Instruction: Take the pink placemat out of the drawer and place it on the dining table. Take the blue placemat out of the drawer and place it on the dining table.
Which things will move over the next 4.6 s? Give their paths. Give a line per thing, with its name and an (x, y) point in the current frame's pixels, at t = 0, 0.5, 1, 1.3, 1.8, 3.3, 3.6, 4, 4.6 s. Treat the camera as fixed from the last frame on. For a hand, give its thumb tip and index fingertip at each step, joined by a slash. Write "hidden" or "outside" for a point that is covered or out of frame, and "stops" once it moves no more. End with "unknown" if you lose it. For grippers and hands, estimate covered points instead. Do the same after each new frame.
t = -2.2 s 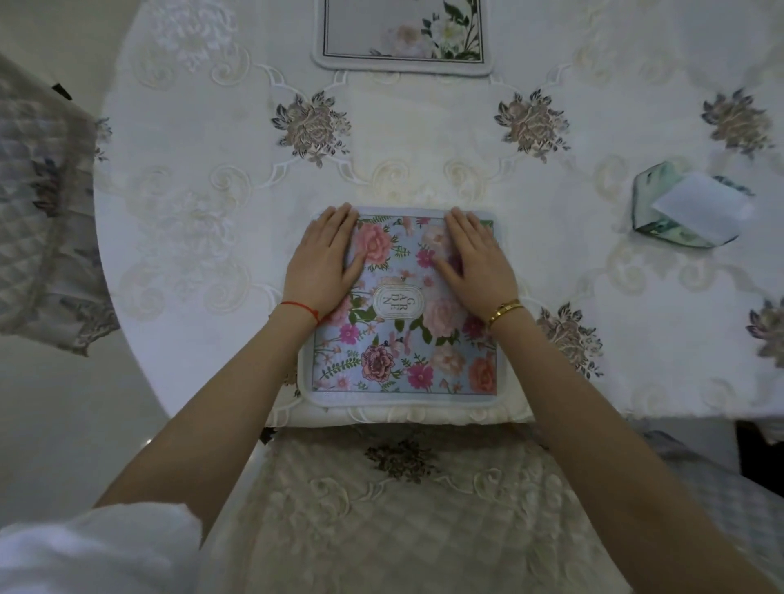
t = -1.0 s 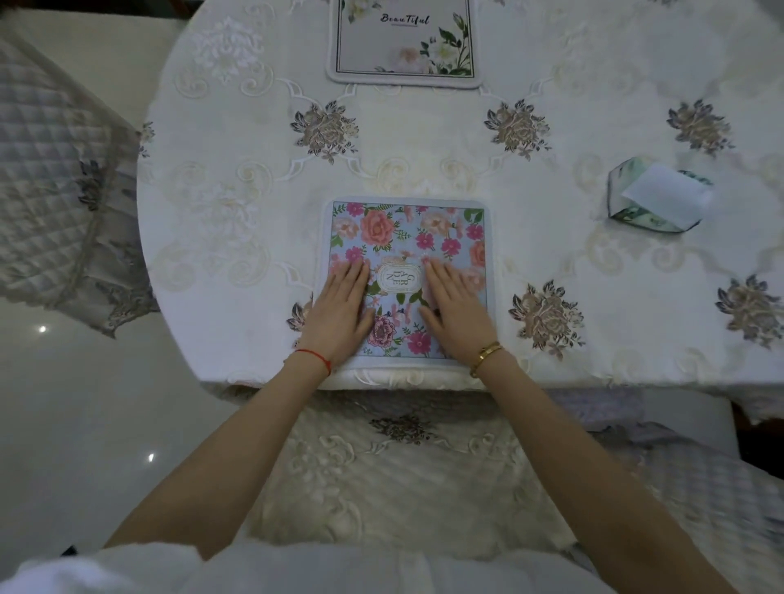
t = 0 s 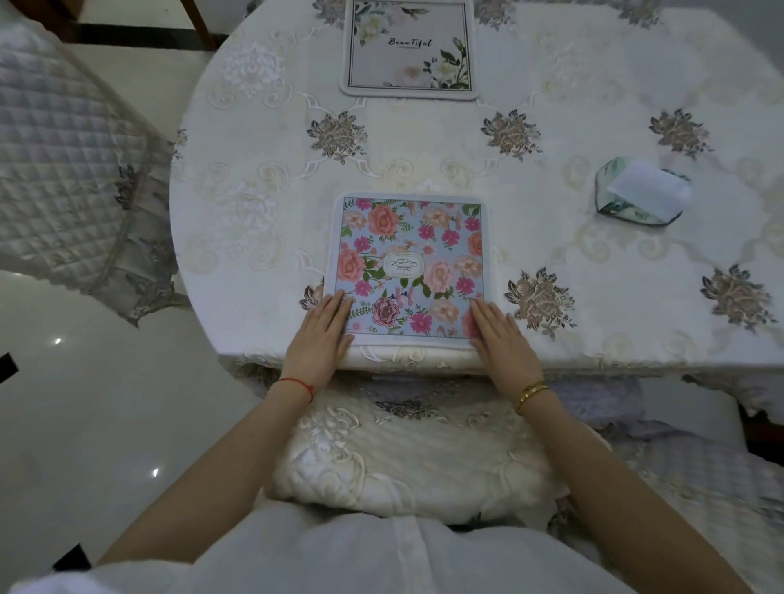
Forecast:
left hand: (351, 332)/(345, 297) (377, 294)/(368, 259) (368, 280)/(360, 245) (394, 224)/(392, 196) (371, 229)/(354, 198) (352, 335)/(339, 297) (337, 347)/(334, 321) (276, 424)/(272, 397) outside
right hand: (472, 336)/(476, 301) (421, 291)/(430, 259) (446, 272)/(458, 242) (399, 221)/(405, 194) (444, 230)/(458, 200) (470, 338)/(486, 302) (477, 339)/(482, 307) (431, 370)/(429, 340) (202, 578)/(189, 551)

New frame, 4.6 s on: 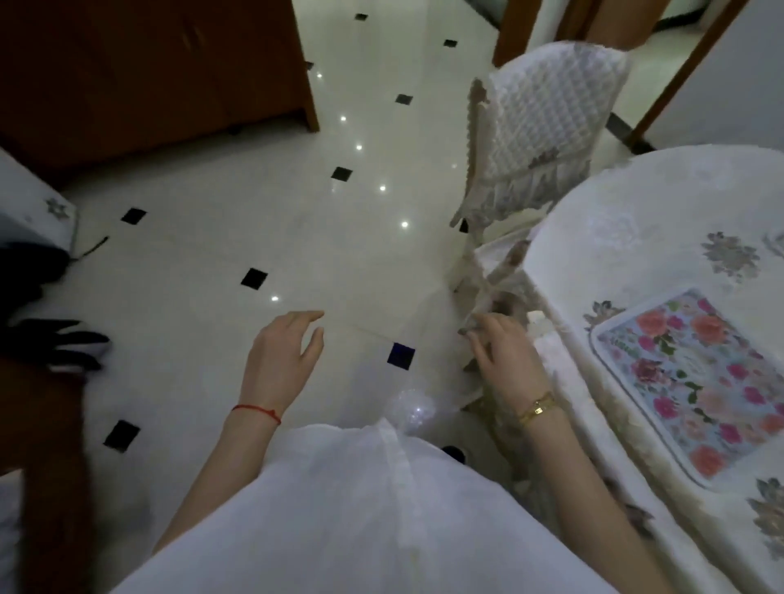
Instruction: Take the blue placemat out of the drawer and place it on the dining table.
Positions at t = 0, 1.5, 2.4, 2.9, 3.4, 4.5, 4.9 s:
left hand: (319, 329)/(321, 317) outside outside (3, 580)/(17, 586) outside outside outside
right hand: (474, 335)/(476, 319) outside outside outside outside outside outside

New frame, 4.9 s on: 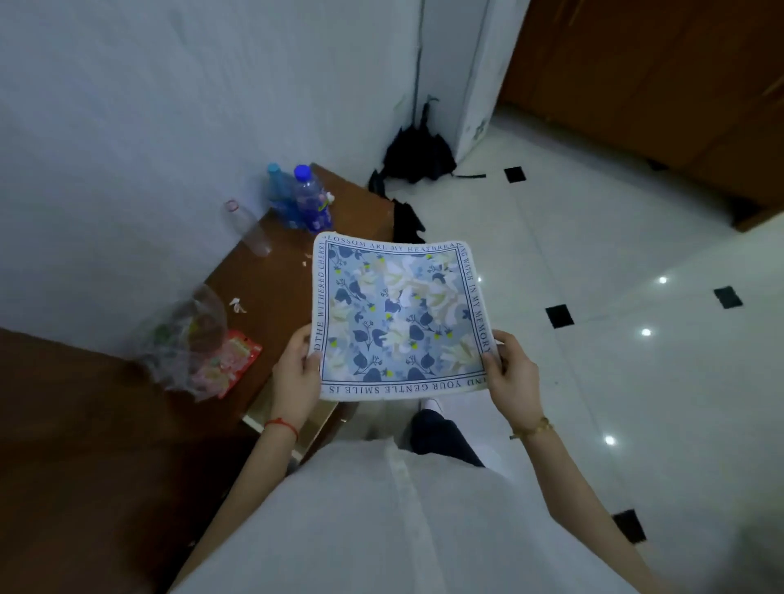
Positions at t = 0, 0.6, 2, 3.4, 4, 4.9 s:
blue floral placemat: (398, 317) (627, 320) outside outside outside outside
left hand: (314, 357)/(324, 326) (539, 299)/(558, 280) outside outside outside outside
right hand: (489, 355)/(487, 338) (704, 415)/(715, 399) outside outside outside outside

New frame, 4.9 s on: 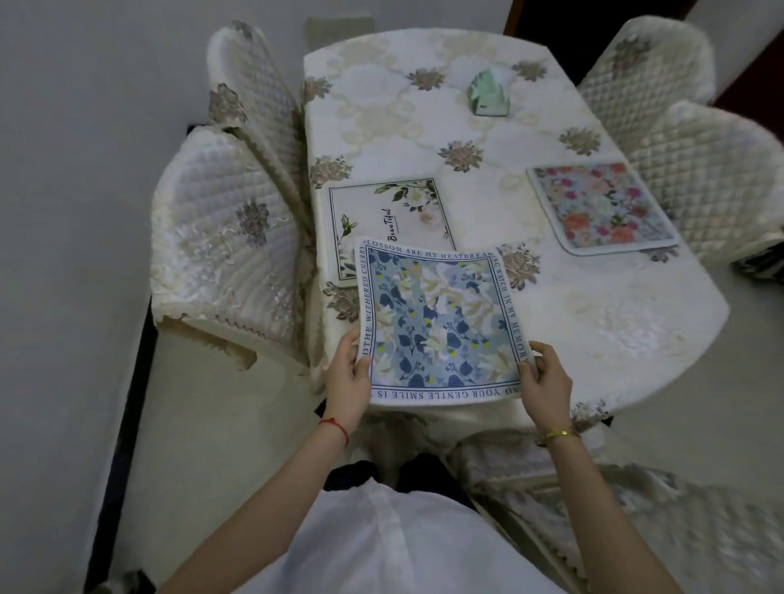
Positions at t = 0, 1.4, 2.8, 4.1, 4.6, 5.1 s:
blue floral placemat: (440, 323) (532, 330) (533, 336) stops
left hand: (365, 356)/(366, 330) (492, 377)/(482, 351) (499, 293)/(486, 271) (497, 349)/(476, 320) (518, 385)/(497, 352) (529, 396)/(499, 354)
right hand: (525, 364)/(523, 349) (632, 356)/(629, 344) (535, 282)/(530, 259) (599, 329)/(600, 304) (597, 371)/(598, 340) (589, 387)/(591, 354)

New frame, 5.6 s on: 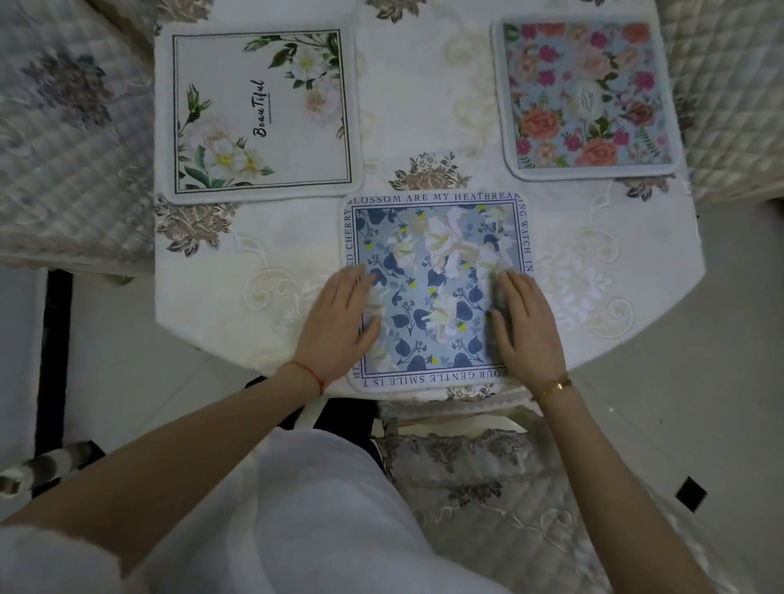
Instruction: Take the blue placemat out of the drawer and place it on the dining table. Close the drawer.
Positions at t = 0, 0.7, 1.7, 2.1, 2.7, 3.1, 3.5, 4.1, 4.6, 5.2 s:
left hand: (377, 315)/(367, 277) (380, 233)/(358, 197) (395, 335)/(380, 291) (380, 353)/(360, 307) (365, 381)/(353, 332) (303, 404)/(312, 367) (219, 491)/(246, 457) outside outside outside
right hand: (495, 309)/(503, 274) (497, 230)/(504, 196) (471, 337)/(483, 297) (504, 345)/(525, 308) (510, 373)/(533, 339) (443, 439)/(458, 417) outside outside outside outside

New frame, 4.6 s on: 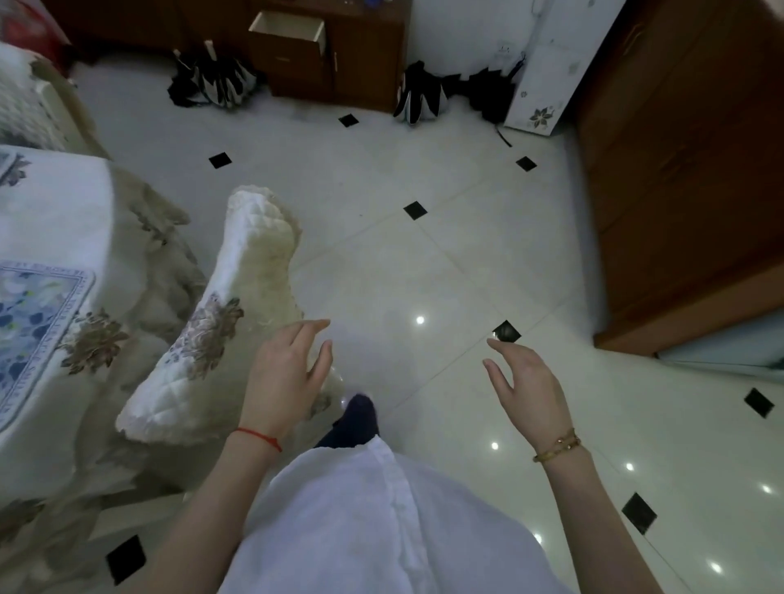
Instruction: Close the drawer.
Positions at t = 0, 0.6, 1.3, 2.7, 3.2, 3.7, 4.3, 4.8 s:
left hand: (327, 344)/(325, 327) (345, 131)/(342, 127) outside/(268, 5) outside outside (260, 27)/(260, 24) (265, 26)/(265, 22) (271, 15)/(271, 11)
right hand: (490, 365)/(492, 346) (464, 150)/(467, 141) outside outside outside (295, 33)/(300, 32) (301, 32)/(303, 29) (305, 19)/(309, 18)

